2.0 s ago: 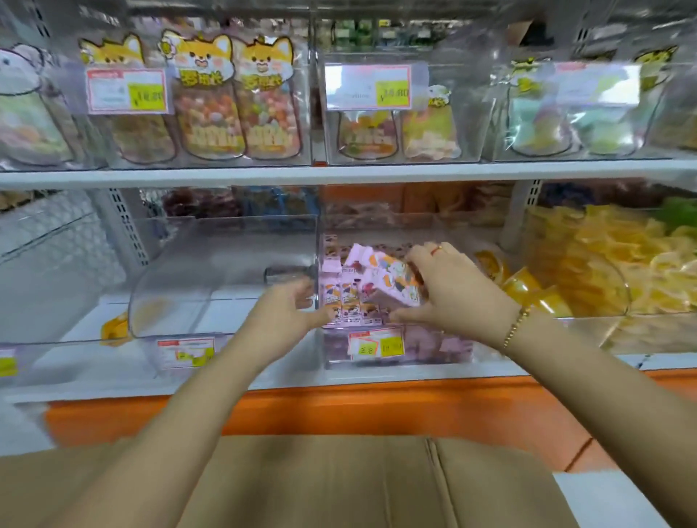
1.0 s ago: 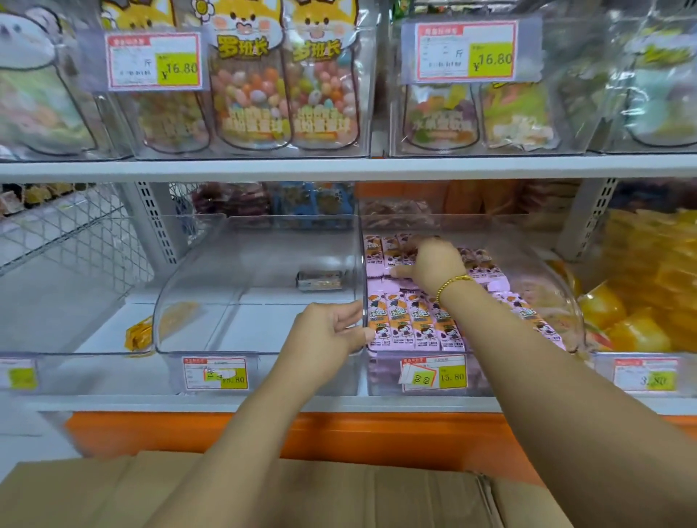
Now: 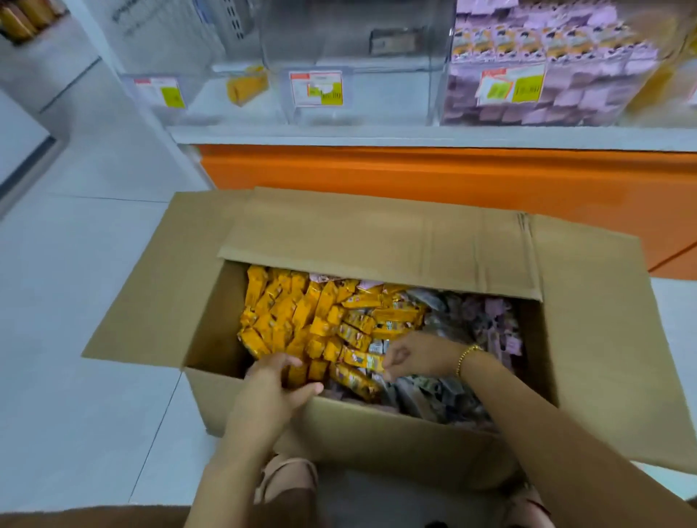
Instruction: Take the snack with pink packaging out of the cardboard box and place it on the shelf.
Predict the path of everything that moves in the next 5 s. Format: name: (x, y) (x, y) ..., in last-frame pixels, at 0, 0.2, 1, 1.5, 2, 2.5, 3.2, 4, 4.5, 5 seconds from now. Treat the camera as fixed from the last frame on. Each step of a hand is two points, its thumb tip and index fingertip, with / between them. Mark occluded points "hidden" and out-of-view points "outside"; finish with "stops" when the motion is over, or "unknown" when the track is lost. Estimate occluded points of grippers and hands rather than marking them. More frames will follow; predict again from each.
open cardboard box: (370, 343) (381, 348) (369, 343) (355, 347) (376, 341) stops
bunch of pink snack packets: hidden (343, 399) (320, 401) (337, 396) (393, 406) (383, 345) (445, 269) (526, 263) (518, 204) (553, 108)
left hand: (317, 385)/(301, 366) (303, 408)/(294, 388) (300, 414)/(286, 397) (308, 376)/(290, 396) (376, 404)/(365, 402) (330, 354)/(343, 329) (424, 284)/(411, 253) (502, 255)/(512, 236) (493, 237)/(496, 233) (561, 112)/(556, 108)
right hand: (381, 374)/(387, 375) (359, 375)/(367, 383) (328, 393)/(344, 403) (329, 397)/(342, 396) (405, 395)/(408, 415) (413, 353)/(398, 354) (469, 287)/(456, 248) (564, 243)/(544, 184) (561, 204)/(571, 177) (535, 159)/(571, 68)

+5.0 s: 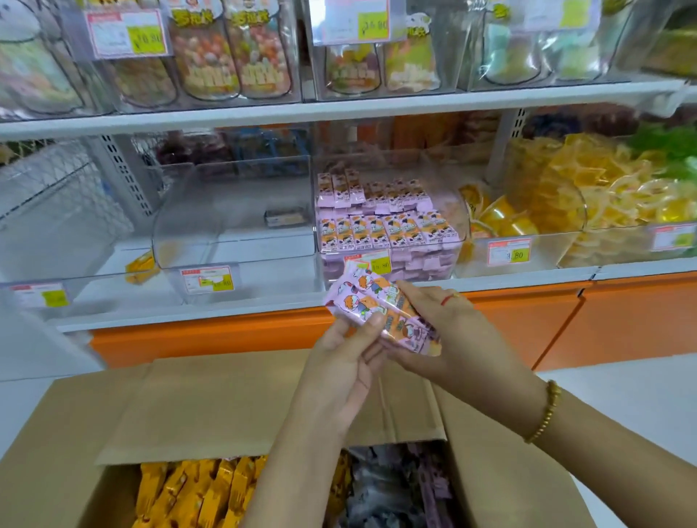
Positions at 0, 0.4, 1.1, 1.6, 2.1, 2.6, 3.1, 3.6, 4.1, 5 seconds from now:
open cardboard box: (283, 463) (283, 463) (283, 463) (283, 463) (272, 497) (281, 463) (283, 479) (269, 518) stops
bunch of pink snack packets: (381, 308) (395, 187) (377, 185) stops
bunch of pink snack packets: hidden hidden hidden hidden (246, 433) (244, 429) (222, 421) (263, 415) (302, 392) (417, 192)
left hand: (385, 316)/(387, 303) (330, 225)/(317, 203) (284, 290)/(286, 317) (247, 463)/(248, 462) (214, 350)/(222, 301) (214, 353)/(217, 300) (217, 335)/(213, 317) (263, 393)/(269, 368) (303, 366)/(307, 344) (328, 239)/(317, 222)
right hand: (378, 349)/(389, 275) (390, 191)/(412, 182) (341, 225)/(365, 246) (350, 503)/(368, 515) (352, 456)/(348, 439) (273, 441)/(255, 404) (231, 442)/(266, 433) (268, 413)/(262, 402) (320, 384)/(329, 379) (411, 218)/(451, 200)

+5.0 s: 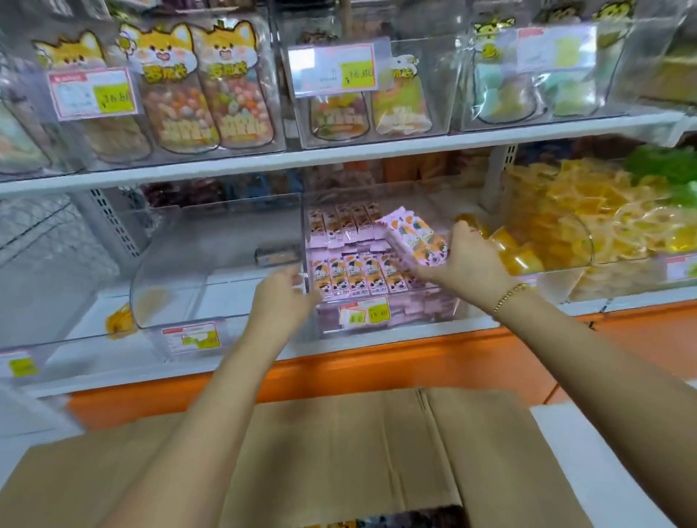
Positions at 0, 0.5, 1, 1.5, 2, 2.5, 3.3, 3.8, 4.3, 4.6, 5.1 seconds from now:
bunch of pink snack packets: (414, 238) (395, 213) (397, 213) (404, 221) stops
bunch of pink snack packets: hidden hidden hidden hidden outside outside outside outside outside (405, 485) (366, 250)
left hand: (321, 291)/(309, 270) (301, 287)/(312, 268) (302, 291)/(312, 272) (331, 507)/outside outside outside outside outside outside/(386, 511) (420, 511)/(409, 465) (311, 302)/(285, 280)
right hand: (408, 264)/(450, 243) (386, 219)/(407, 216) (401, 228)/(411, 212) (400, 472)/(426, 482) outside outside outside outside outside/(410, 518) outside/(396, 473) (360, 266)/(383, 230)

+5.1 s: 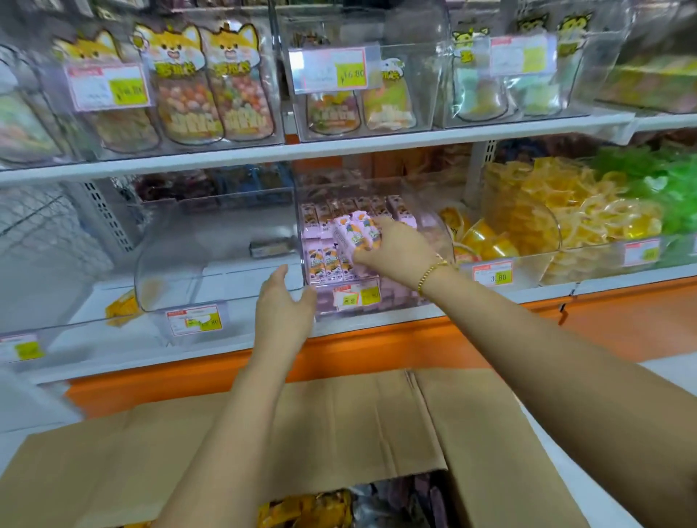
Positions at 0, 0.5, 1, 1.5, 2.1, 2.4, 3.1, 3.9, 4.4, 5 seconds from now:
open cardboard box: (294, 468) (294, 468) outside outside outside outside outside outside outside outside
bunch of pink snack packets: (357, 236) (324, 259) stops
left hand: (308, 283)/(283, 264) (308, 317)/(312, 309) outside outside (268, 466)/(271, 389) (265, 469)/(274, 389) (232, 496)/(229, 421) outside (173, 473)/(170, 468) (244, 456)/(233, 441)
right hand: (353, 249)/(372, 217) (340, 284)/(343, 276) (377, 464)/(355, 428) (371, 427)/(369, 440) (399, 364)/(392, 357) (381, 451)/(371, 371) (353, 468)/(327, 404) (304, 507)/(278, 477) (362, 411)/(367, 405) (367, 416)/(369, 398)

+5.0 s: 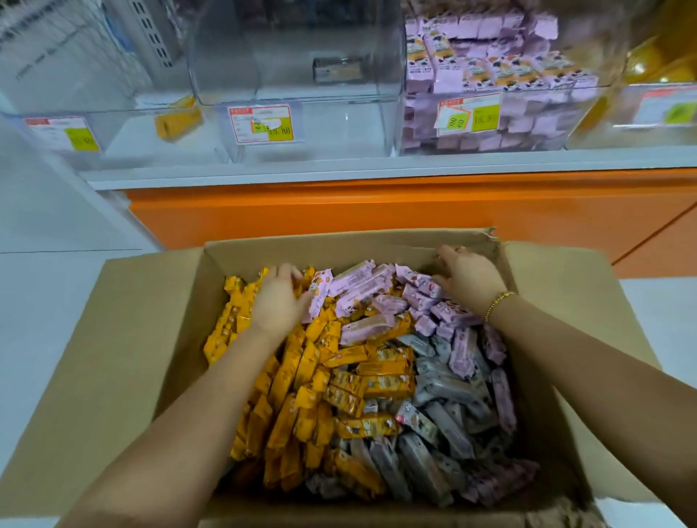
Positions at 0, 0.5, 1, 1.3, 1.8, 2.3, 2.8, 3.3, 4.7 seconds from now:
bunch of pink snack packets: (455, 312) (456, 298) (457, 296) (450, 235) (488, 205) (508, 215) (479, 191) (532, 14) (483, 58)
bunch of pink snack packets: hidden hidden hidden hidden hidden hidden hidden (506, 258) (437, 287)
left hand: (308, 292)/(296, 277) (349, 353)/(325, 331) (370, 327)/(345, 313) (465, 266)/(452, 253) (498, 235)/(511, 228) (495, 249)/(522, 230) (503, 223)/(498, 193) (477, 32)/(457, 18) (373, 361)/(359, 338)
right hand: (437, 274)/(441, 258) (445, 329)/(430, 312) (460, 324)/(443, 293) (436, 250)/(443, 240) (498, 225)/(478, 215) (519, 192)/(513, 188) (517, 193)/(496, 145) (514, 69)/outside (449, 314)/(446, 274)

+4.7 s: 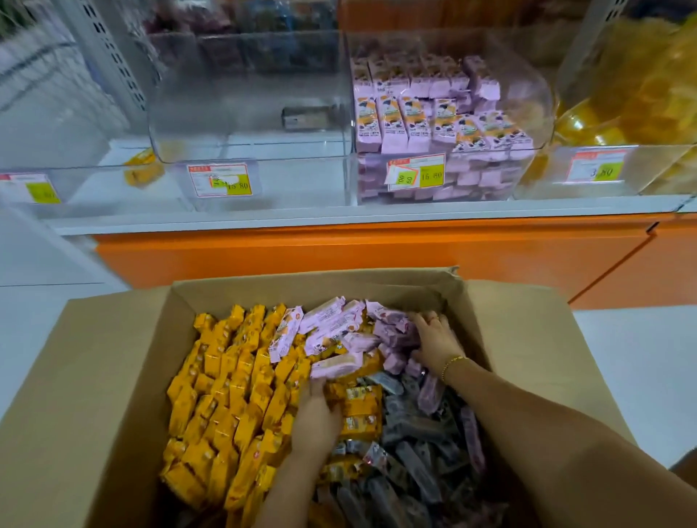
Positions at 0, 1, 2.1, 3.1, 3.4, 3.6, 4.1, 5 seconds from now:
bunch of pink snack packets: (401, 327) (396, 349) (461, 322) (480, 105) (463, 117) (461, 114) (467, 121) (467, 121)
bunch of pink snack packets: hidden hidden hidden (410, 315) (410, 315) (410, 315) (398, 322) (380, 346)
left hand: (337, 403)/(325, 379) (384, 318)/(407, 318) (457, 302)/(456, 293) (379, 136)/(358, 112) (377, 139)/(369, 118) (379, 148)/(370, 118) (341, 322)/(345, 338) (366, 372)/(378, 390)
right hand: (416, 351)/(412, 311) (429, 364)/(379, 338) (482, 300)/(447, 231) (479, 110)/(516, 75) (469, 116)/(469, 107) (459, 117)/(464, 112) (411, 309)/(415, 311) (383, 369)/(370, 328)

